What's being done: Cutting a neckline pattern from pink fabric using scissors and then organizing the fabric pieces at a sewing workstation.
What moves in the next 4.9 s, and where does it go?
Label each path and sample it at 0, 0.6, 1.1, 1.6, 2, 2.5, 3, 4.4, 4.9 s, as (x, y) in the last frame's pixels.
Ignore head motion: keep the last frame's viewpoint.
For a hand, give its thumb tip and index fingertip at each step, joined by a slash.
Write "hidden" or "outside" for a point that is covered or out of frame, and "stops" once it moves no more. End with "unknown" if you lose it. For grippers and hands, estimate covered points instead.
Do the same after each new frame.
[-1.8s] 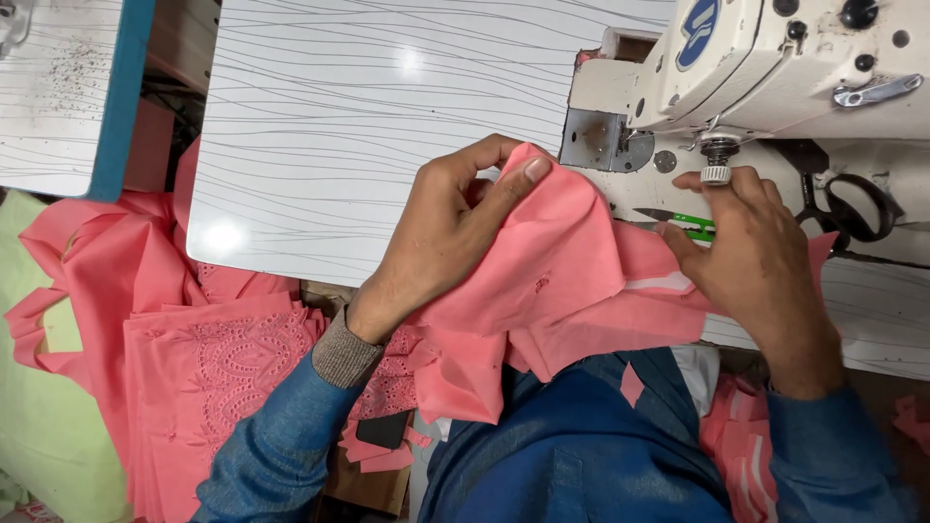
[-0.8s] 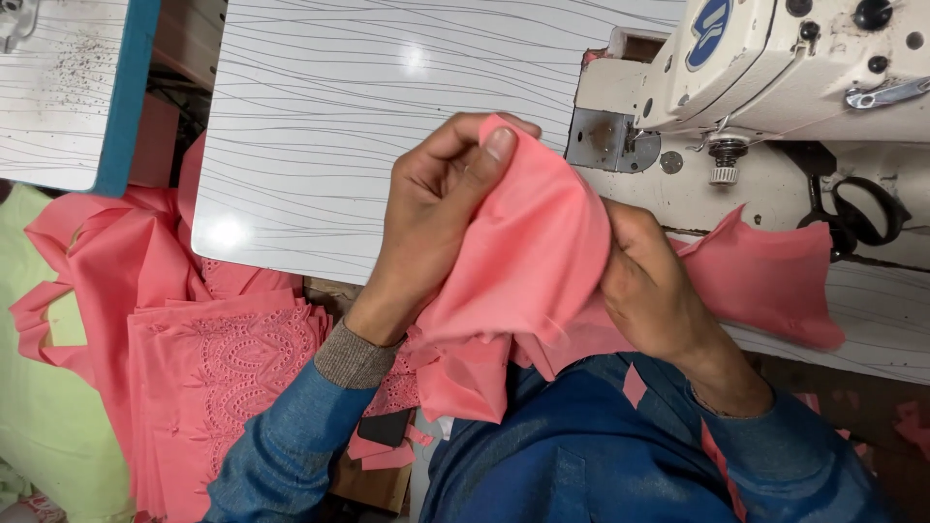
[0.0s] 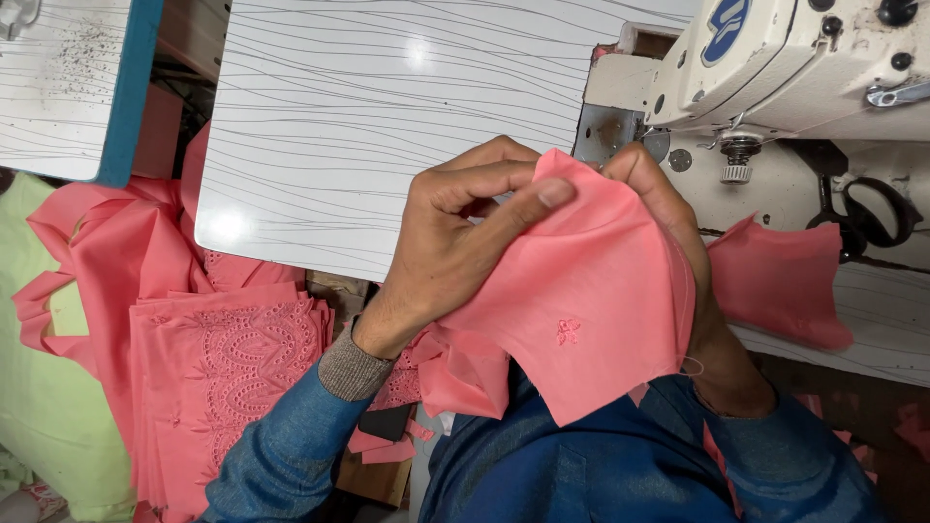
pink fabric garment piece: (570, 291) (567, 291) (571, 294) (563, 291) (559, 295) (558, 306) (549, 307) (532, 297) (540, 304)
green thread snips: hidden hidden hidden hidden hidden hidden hidden (627, 221) (623, 202)
left hand: (562, 192)/(575, 181) (567, 207)/(574, 188) (569, 204)/(574, 151) (557, 185)/(564, 169) (566, 211)/(559, 184) (571, 222)/(569, 206) (556, 224)/(558, 213) (529, 203)/(521, 175) (545, 224)/(536, 218)
right hand: (601, 188)/(580, 205) (590, 247)/(630, 208) (612, 196)/(615, 162) (592, 223)/(641, 163) (606, 224)/(624, 170) (603, 229)/(609, 178) (583, 240)/(630, 171) (638, 206)/(643, 266) (639, 197)/(645, 250)

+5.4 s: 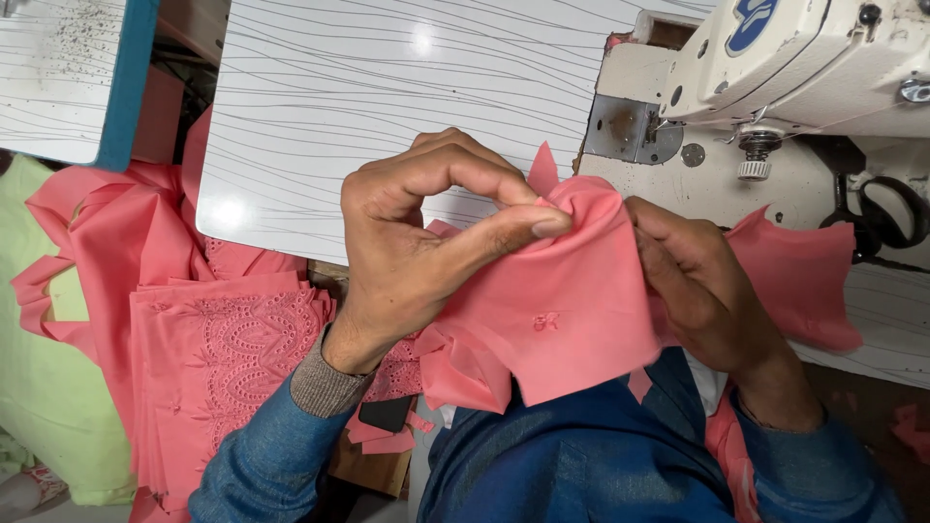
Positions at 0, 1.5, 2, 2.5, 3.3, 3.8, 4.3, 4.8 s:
pink fabric garment piece: (559, 298) (572, 310) (586, 321) (573, 325) (590, 325) stops
left hand: (561, 217)/(535, 209) (604, 255)/(600, 227) (590, 249)/(613, 229) (583, 267)/(602, 246) (609, 268)/(615, 248) (610, 263)/(617, 243) (619, 272)/(619, 206) (609, 249)/(602, 231)
right hand: (635, 231)/(596, 259) (631, 266)/(637, 298) (644, 281)/(636, 270) (645, 297)/(656, 277) (676, 273)/(668, 259) (666, 253)/(675, 259) (667, 285)/(681, 262) (674, 291)/(683, 265)

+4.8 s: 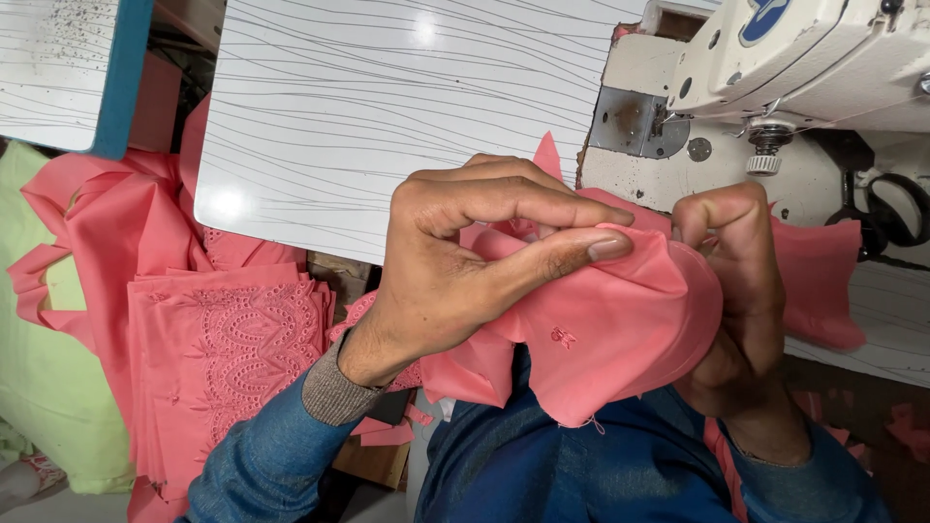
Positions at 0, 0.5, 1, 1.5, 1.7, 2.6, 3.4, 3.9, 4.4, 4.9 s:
pink fabric garment piece: (596, 320) (597, 324) (579, 321) (587, 317) (586, 321) (581, 317) (584, 316) (515, 235) (501, 220) (523, 257)
green thread snips: hidden hidden hidden hidden hidden hidden hidden (665, 189) (728, 153) (728, 153)
left hand: (617, 244)/(610, 225) (605, 242)/(596, 235) (595, 230)/(592, 229) (613, 255)/(600, 253) (612, 263)/(599, 267) (608, 257)/(595, 261) (607, 265)/(590, 263) (458, 34)/(443, 69) outside (471, 108)/(506, 49)
right hand: (681, 288)/(689, 261) (688, 281)/(689, 268) (653, 309)/(647, 278) (645, 305)/(658, 274) (644, 295)/(653, 271) (638, 292)/(663, 285) (629, 295)/(658, 285) (645, 199)/(677, 182) (531, 210)/(555, 152) (591, 181)/(649, 254)

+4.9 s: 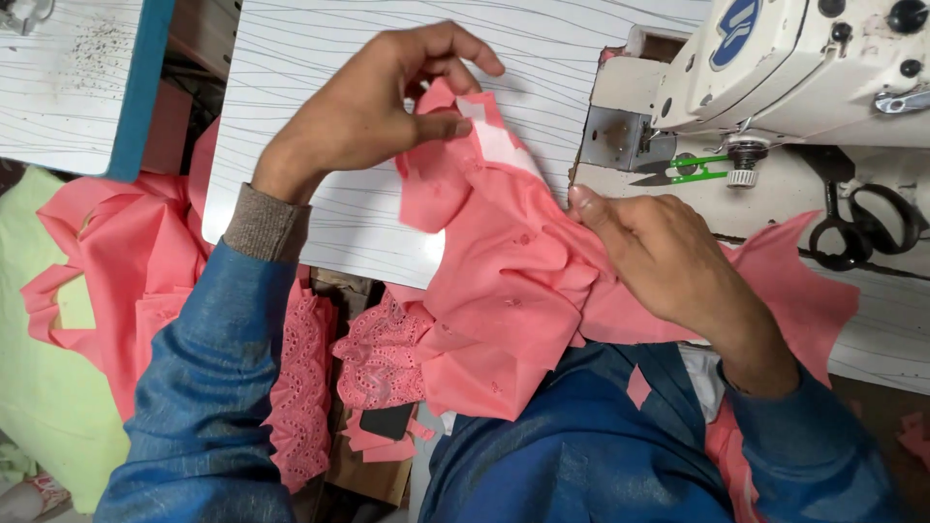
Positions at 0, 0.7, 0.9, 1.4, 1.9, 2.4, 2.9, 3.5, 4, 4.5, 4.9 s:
pink fabric garment piece: (516, 269) (516, 257) (507, 264) (508, 267) (509, 265) (523, 265) (532, 266) (529, 265) (532, 268) (524, 268) (522, 250)
left hand: (464, 130)/(494, 77) (458, 92)/(477, 25) (486, 103)/(485, 80) (482, 96)/(482, 85) (481, 84)/(477, 83) (498, 120)/(495, 98) (446, 80)/(493, 114) (455, 109)/(480, 98) (463, 131)/(445, 100) (493, 136)/(478, 124) (526, 173)/(518, 159)
right hand: (578, 195)/(637, 263) (582, 136)/(551, 148) (577, 135)/(548, 154) (521, 114)/(525, 109) (513, 185)/(511, 156) (504, 166)/(530, 133) (538, 107)/(543, 135) (561, 111)/(520, 134) (540, 115)/(543, 128) (541, 170)/(528, 107) (588, 156)/(581, 138)

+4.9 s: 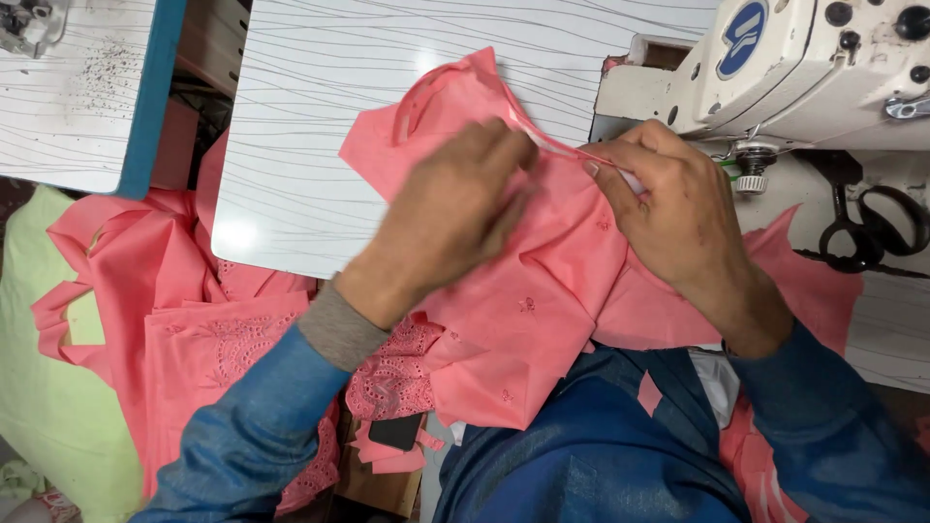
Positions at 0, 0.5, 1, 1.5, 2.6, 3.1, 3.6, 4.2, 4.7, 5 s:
pink fabric garment piece: (530, 261) (510, 253) (511, 253) (514, 267) (531, 277) (538, 273) stops
left hand: (533, 185)/(525, 172) (454, 233)/(477, 182) (449, 229)/(461, 182) (564, 206)/(514, 242) (578, 223)/(529, 244) (497, 169)/(495, 187) (555, 199)/(562, 205) (528, 201)/(506, 237) (608, 240)/(557, 260) (575, 208)/(545, 246)
right hand: (594, 166)/(587, 149) (592, 213)/(592, 196) (621, 209)/(597, 212) (581, 224)/(582, 237) (565, 183)/(597, 165) (594, 168)/(604, 145) (606, 167)/(595, 166) (607, 174)/(597, 172) (599, 177)/(620, 165) (576, 210)/(597, 162)

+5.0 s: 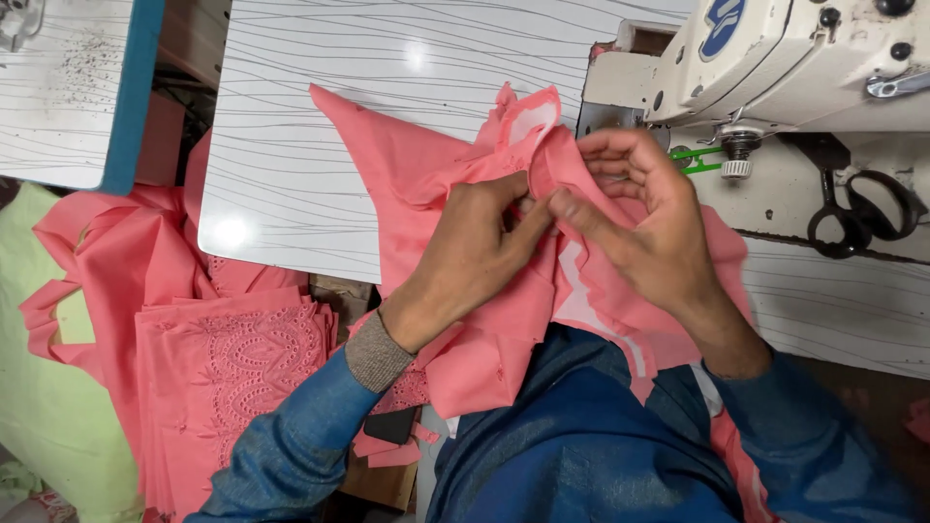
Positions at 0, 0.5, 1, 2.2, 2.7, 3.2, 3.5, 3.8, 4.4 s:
pink fabric garment piece: (523, 259) (508, 256) (495, 253) (504, 234) (501, 235) stops
left hand: (555, 197)/(527, 236) (566, 241)/(525, 246) (559, 244)/(529, 253) (551, 194)/(562, 205) (562, 219)/(554, 198) (573, 210)/(570, 194) (563, 201)/(562, 225) (548, 191)/(578, 198) (565, 208)/(580, 206)
right hand: (556, 199)/(578, 150) (572, 173)/(562, 183) (599, 201)/(611, 199) (602, 195)/(599, 188) (589, 200)/(596, 190) (614, 179)/(609, 176) (619, 179)/(614, 180) (601, 192)/(594, 194) (609, 243)/(622, 161)

